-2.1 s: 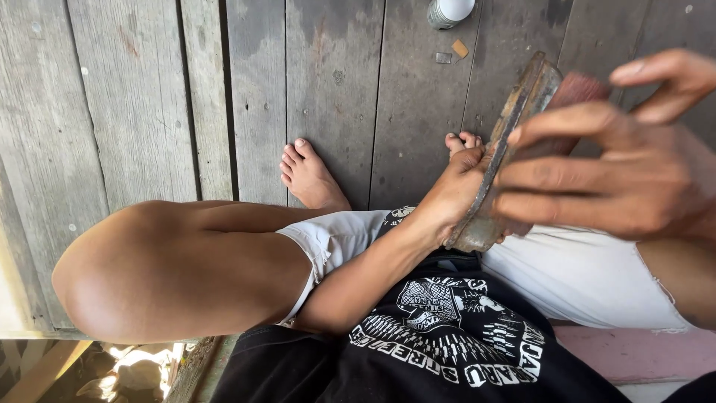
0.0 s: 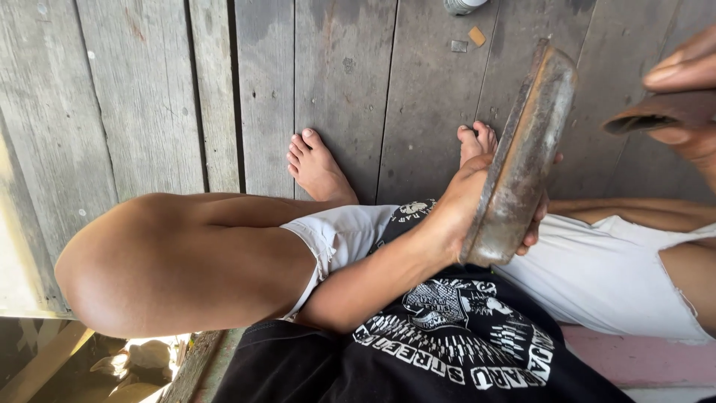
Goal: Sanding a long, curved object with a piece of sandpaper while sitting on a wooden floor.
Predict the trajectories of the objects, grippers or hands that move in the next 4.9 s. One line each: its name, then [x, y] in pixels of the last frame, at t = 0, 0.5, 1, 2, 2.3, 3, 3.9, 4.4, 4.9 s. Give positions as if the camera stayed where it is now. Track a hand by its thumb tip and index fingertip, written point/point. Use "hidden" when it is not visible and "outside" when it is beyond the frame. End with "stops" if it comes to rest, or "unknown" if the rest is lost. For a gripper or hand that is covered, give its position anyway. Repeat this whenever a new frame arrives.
rusty curved metal casing: [521, 154] [522, 192] [516, 162] [523, 160] [522, 163] [519, 164] [510, 154] [513, 139] [507, 146]
folded reddish-brown sandpaper: [662, 113] hidden hidden [555, 185] [550, 187] [543, 210] [579, 142] [589, 137] [600, 131]
left hand: [511, 148]/[557, 154] [526, 180]/[571, 167] [512, 154]/[548, 150] [506, 146]/[480, 125] [507, 148]/[503, 141] [507, 150]/[503, 145] [515, 157]/[515, 135] [530, 150]/[555, 166] [464, 121]/[537, 155]

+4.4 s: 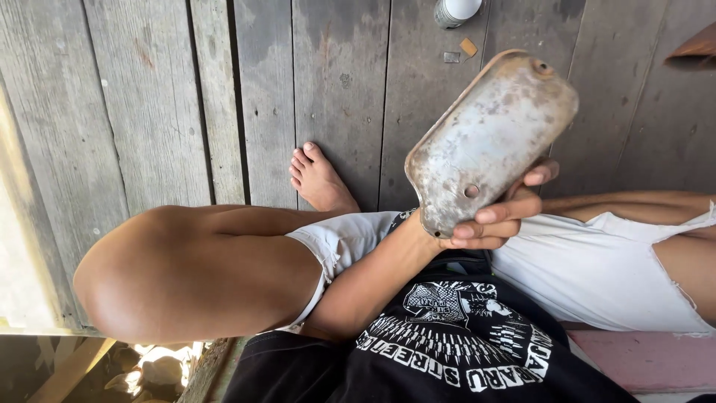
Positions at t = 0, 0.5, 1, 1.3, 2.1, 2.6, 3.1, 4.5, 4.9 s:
rusty curved metal casing: [492, 141] [496, 146] [503, 150] [504, 148] [505, 149] [506, 157] [511, 158] [512, 152] [488, 141]
folded reddish-brown sandpaper: [566, 135] [576, 129] [519, 175] [510, 188] [508, 194] [536, 163] [542, 162] [615, 111] [559, 167]
left hand: [511, 150]/[534, 165] [452, 124]/[526, 154] [499, 160]/[507, 147] [495, 155]/[501, 143] [503, 167]/[509, 141] [499, 166]/[507, 144] [502, 163]/[510, 144] [494, 137]/[500, 136] [472, 129]/[477, 127]

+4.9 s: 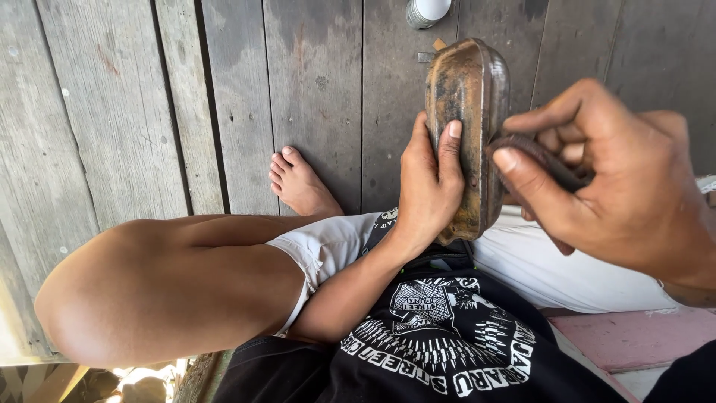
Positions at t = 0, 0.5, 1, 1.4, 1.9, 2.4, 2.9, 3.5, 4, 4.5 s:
rusty curved metal casing: [471, 141] [479, 145] [489, 147] [490, 154] [490, 159] [487, 162] [484, 160] [484, 162] [487, 158] [490, 161]
folded reddish-brown sandpaper: [541, 166] [555, 145] [595, 135] [558, 108] [547, 126] [526, 161] [521, 154] [524, 151] [532, 125] [540, 122]
left hand: [455, 129]/[460, 128] [466, 135]/[473, 130] [477, 145]/[489, 132] [480, 156]/[495, 132] [482, 167]/[493, 143] [484, 175]/[494, 148] [486, 180]/[487, 144] [484, 177]/[495, 148] [479, 168]/[486, 143] [484, 168]/[487, 149]
right hand: [505, 161]/[523, 136] [528, 149]/[548, 98] [557, 170]/[575, 101] [572, 106]/[555, 93] [575, 101]/[535, 116] [506, 156]/[513, 152] [505, 138]/[512, 141] [527, 139]/[510, 138] [553, 114]/[516, 115] [560, 104]/[528, 110]

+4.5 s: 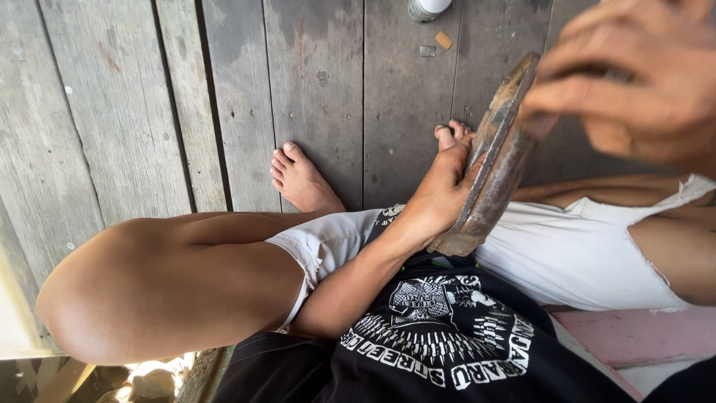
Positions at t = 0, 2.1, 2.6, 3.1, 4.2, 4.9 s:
rusty curved metal casing: [493, 157] [534, 177] [525, 176] [528, 173] [516, 178] [512, 170]
folded reddish-brown sandpaper: [544, 118] hidden [598, 145] [659, 116] [596, 97] [569, 131]
left hand: [487, 164]/[490, 145] [515, 199]/[540, 166] [514, 175]/[531, 159] [510, 181]/[527, 161] [508, 196]/[522, 167] [507, 165]/[508, 166]

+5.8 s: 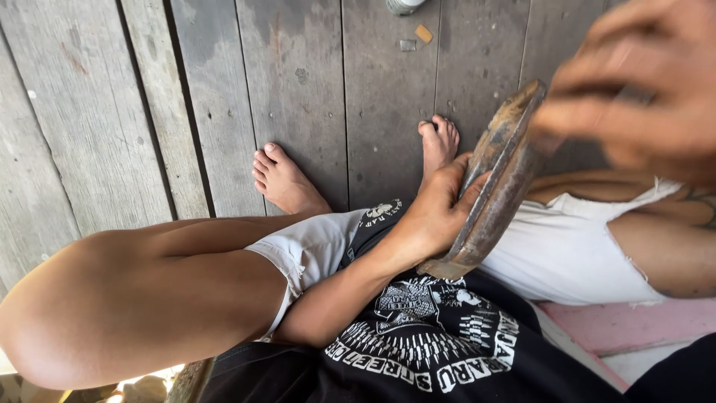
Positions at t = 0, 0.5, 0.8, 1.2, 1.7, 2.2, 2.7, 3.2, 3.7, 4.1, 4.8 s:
folded reddish-brown sandpaper: [548, 137] [556, 125] [531, 166] [535, 162] [521, 174] [513, 179] [518, 168] [527, 153] [543, 151] [553, 134] [559, 121]
left hand: [488, 180]/[495, 168] [487, 180]/[494, 167] [489, 181]/[494, 170] [488, 177]/[493, 164] [484, 179]/[491, 166] [479, 178]/[484, 161] [480, 187]/[485, 157] [479, 186]/[491, 168] [485, 178]/[494, 164] [485, 178]/[494, 165] [485, 194]/[492, 167]
right hand: [587, 143]/[539, 122] [587, 120]/[546, 105] [578, 149]/[532, 137] [560, 157]/[527, 140] [537, 163]/[516, 154] [512, 159]/[503, 152] [516, 146]/[516, 138] [533, 120]/[522, 114] [542, 145]/[529, 136] [536, 112]/[544, 110] [565, 110]/[549, 101]

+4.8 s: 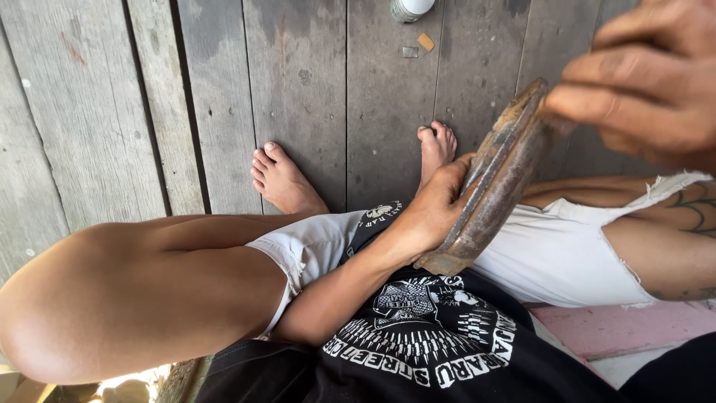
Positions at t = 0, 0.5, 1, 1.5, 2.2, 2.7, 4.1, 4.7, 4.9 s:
folded reddish-brown sandpaper: [560, 120] [561, 116] [550, 126] [615, 83] [633, 72] [629, 71] [628, 76] [648, 72] [637, 55]
left hand: [486, 192]/[493, 167] [484, 191]/[493, 173] [484, 192]/[493, 169] [485, 174]/[492, 161] [478, 172]/[488, 155] [480, 173]/[481, 149] [480, 171]/[489, 154] stops
right hand: [566, 109]/[551, 100] [561, 92]/[548, 93] [542, 110]/[538, 99] [592, 115]/[618, 21] [622, 77]/[594, 43] [625, 77]/[590, 26] [636, 80]/[612, 22] [637, 72]/[628, 29] [665, 38]/outside

